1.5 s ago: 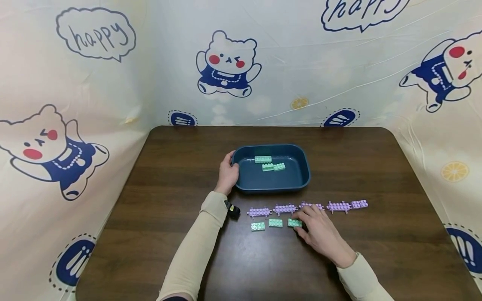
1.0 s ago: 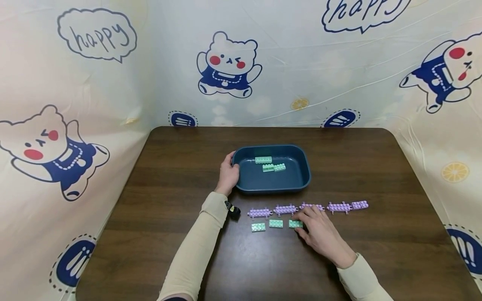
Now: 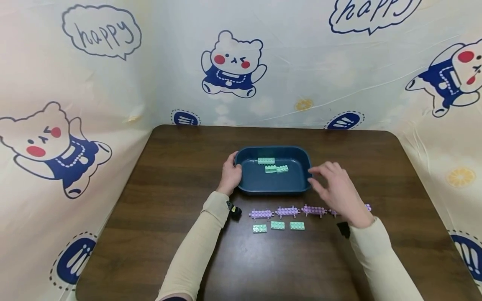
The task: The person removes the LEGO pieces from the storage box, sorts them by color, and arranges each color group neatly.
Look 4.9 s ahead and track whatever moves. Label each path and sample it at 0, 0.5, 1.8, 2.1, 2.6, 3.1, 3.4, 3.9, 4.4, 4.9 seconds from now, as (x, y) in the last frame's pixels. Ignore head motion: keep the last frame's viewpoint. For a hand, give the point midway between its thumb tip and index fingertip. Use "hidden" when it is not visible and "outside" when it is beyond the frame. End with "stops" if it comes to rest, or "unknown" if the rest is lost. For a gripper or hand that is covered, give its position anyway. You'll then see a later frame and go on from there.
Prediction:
short mint green LEGO brick: (282, 169) (282, 169) (288, 172) (295, 178) (311, 197) (319, 216) (319, 222) (316, 224) stops
right hand: (302, 179) (278, 168) (283, 174) (290, 180) (307, 200) (316, 218) (315, 225) (312, 227) (311, 227) (313, 224)

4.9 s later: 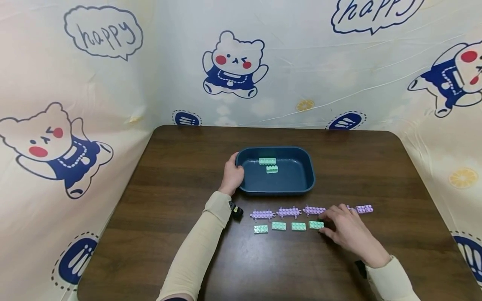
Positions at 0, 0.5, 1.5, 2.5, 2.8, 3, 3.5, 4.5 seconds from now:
short mint green LEGO brick: (272, 169) (272, 169) (274, 174) (277, 178) (279, 175) (282, 175) (295, 181) (331, 216)
right hand: (315, 224) (283, 170) (268, 174) (270, 179) (272, 177) (274, 177) (287, 183) (323, 219)

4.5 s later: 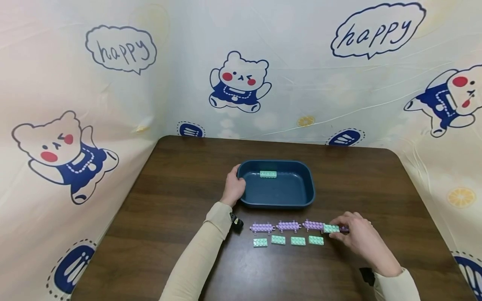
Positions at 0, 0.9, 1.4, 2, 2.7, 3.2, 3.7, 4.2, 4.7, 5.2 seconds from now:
short mint green LEGO brick: (331, 229) (331, 241) stops
long mint green LEGO brick: (268, 174) (268, 174) (268, 174) (268, 174) (268, 174) (268, 174) (271, 180) (274, 187) (276, 190) (281, 187)
right hand: (324, 232) (324, 245) (323, 244) (322, 244) (292, 183) (267, 178) (268, 183) (269, 188) (270, 191) (274, 189)

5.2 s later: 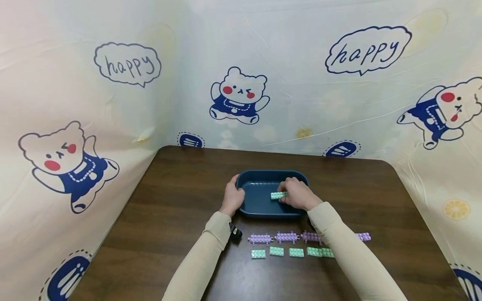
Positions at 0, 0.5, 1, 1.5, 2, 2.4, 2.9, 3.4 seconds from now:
long mint green LEGO brick: (279, 196) (292, 195) (314, 203) (347, 226) (355, 246) (356, 251) stops
right hand: (272, 197) (285, 198) (306, 206) (339, 229) (346, 249) (347, 256) stops

